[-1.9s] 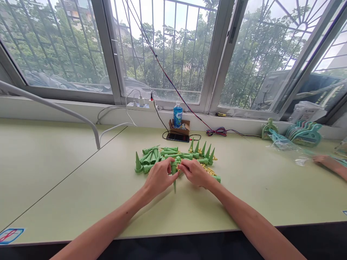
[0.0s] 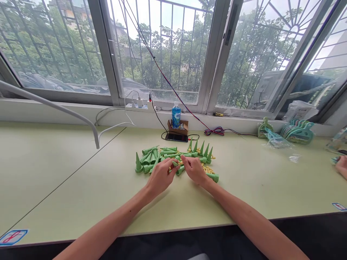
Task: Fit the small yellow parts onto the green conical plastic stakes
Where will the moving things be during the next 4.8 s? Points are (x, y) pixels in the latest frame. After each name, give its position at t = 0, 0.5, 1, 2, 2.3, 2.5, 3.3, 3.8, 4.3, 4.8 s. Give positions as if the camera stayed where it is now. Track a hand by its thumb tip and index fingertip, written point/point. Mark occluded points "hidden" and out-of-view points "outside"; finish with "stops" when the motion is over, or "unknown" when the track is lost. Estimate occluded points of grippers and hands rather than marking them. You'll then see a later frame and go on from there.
green conical stake with yellow valve: (176, 163) (179, 166) (179, 170) (184, 144) (187, 140) (186, 142) (186, 147) stops
green conical stake: hidden hidden hidden hidden hidden hidden hidden hidden (173, 162) (173, 155)
left hand: (178, 166)/(179, 166) (176, 169)/(176, 172) (180, 172)/(179, 170) (193, 199)/(190, 204) (193, 188)/(188, 193) (190, 186)/(191, 189) (189, 184)/(194, 184) (190, 184)/(194, 185) (189, 186)/(192, 189) (188, 183)/(191, 186)
right hand: (181, 156)/(189, 168) (176, 168)/(177, 167) (180, 165)/(183, 172) (180, 132)/(189, 140) (184, 132)/(187, 137) (183, 134)/(185, 138) (185, 140)/(187, 144) (181, 134)/(182, 133) (171, 163)/(173, 162) (169, 159)/(173, 158)

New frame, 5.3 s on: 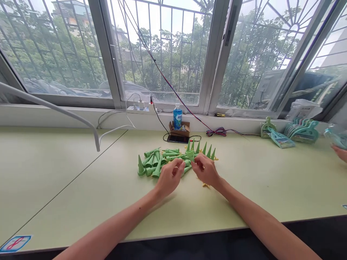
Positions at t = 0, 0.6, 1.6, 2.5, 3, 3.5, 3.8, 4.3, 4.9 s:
green conical stake: (189, 155) (184, 169) (186, 170) (187, 170) (183, 170) (178, 174) (176, 175) (174, 174) (179, 177)
green conical stake: (216, 177) (216, 177) (209, 176) (196, 174) stops
left hand: (185, 165)/(185, 168) (184, 162)/(182, 158) (186, 166)/(182, 167) (186, 167)/(183, 168) (182, 166)/(180, 166) (179, 164)/(176, 168) (178, 163)/(174, 169) (177, 162)/(173, 169) (182, 165)/(178, 171)
right hand: (192, 163)/(197, 167) (183, 168)/(189, 173) (202, 182)/(205, 167) (193, 178)/(194, 164) (191, 170)/(191, 162) (197, 157)/(195, 159) (190, 161)/(189, 165) (189, 164)/(187, 168) (191, 168)/(190, 173)

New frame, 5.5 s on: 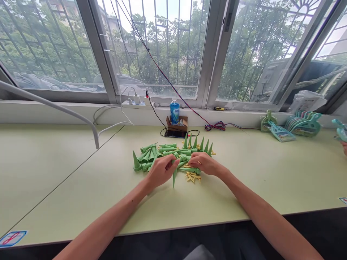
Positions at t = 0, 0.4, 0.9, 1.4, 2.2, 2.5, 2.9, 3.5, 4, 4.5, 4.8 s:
green conical stake: (175, 172) (174, 172) (175, 172) (175, 172) (168, 170) (168, 170) (172, 171) stops
small yellow valve: hidden hidden hidden hidden (178, 173) (176, 171) (180, 164) (180, 160) (178, 162) stops
left hand: (178, 161)/(174, 167) (178, 161)/(174, 167) (179, 161)/(176, 166) (178, 161)/(175, 167) (168, 152)/(164, 163) (168, 151)/(164, 163) (174, 154)/(168, 165) stops
right hand: (190, 164)/(188, 168) (189, 167)/(187, 169) (189, 166)/(187, 170) (190, 167)/(188, 170) (181, 174)/(179, 175) (180, 174)/(177, 173) (181, 166)/(181, 166) (183, 162)/(182, 164) (182, 165)/(181, 166) stops

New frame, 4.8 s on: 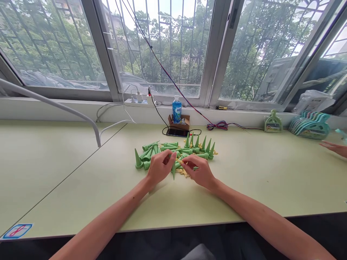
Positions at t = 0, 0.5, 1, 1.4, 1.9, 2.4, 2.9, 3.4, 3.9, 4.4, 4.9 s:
green conical stake: (173, 167) (174, 167) (174, 167) (177, 161) (177, 159) (177, 159) (178, 159) (181, 158) (181, 157) (181, 158) (182, 153)
small yellow valve: (179, 161) (180, 161) (180, 160) (183, 159) (183, 159) (183, 159) (184, 159) (186, 158) stops
left hand: (175, 154)/(172, 162) (177, 154)/(173, 162) (178, 155)/(174, 162) (184, 165)/(180, 155) (182, 160)/(179, 157) (181, 159)/(176, 160) (181, 161)/(178, 160) (182, 165)/(182, 160) (174, 153)/(176, 160) (180, 156)/(176, 166) (182, 161)/(182, 159)
right hand: (183, 164)/(182, 165) (182, 164)/(180, 164) (183, 161)/(182, 163) (186, 158)/(185, 162) (185, 158)/(186, 166) (184, 161)/(182, 160) (185, 160)/(184, 164) (188, 158)/(190, 167) (189, 157)/(188, 162) (189, 157)/(188, 162) (189, 157)/(191, 164)

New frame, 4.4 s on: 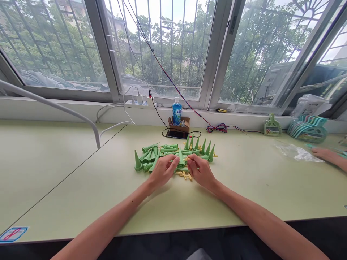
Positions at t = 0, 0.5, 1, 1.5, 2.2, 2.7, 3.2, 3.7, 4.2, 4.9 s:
left hand: (179, 158)/(176, 168) (181, 163)/(181, 161) (180, 163)/(184, 158) (178, 164)/(184, 162) (181, 161)/(177, 168) (183, 165)/(179, 165) (182, 167)/(182, 161) (181, 164)/(177, 168) (180, 159)/(176, 176) (185, 168)/(185, 166)

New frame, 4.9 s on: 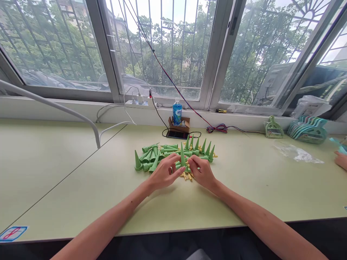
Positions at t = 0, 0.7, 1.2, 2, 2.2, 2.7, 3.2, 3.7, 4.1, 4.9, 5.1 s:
left hand: (185, 168)/(185, 166) (182, 163)/(180, 158) (180, 158)/(182, 174) (185, 165)/(177, 173) (185, 169)/(178, 170) (183, 167)/(186, 160) (179, 155)/(178, 175) (186, 165)/(181, 168) (185, 168)/(186, 164) (181, 166)/(186, 162) (181, 165)/(185, 160)

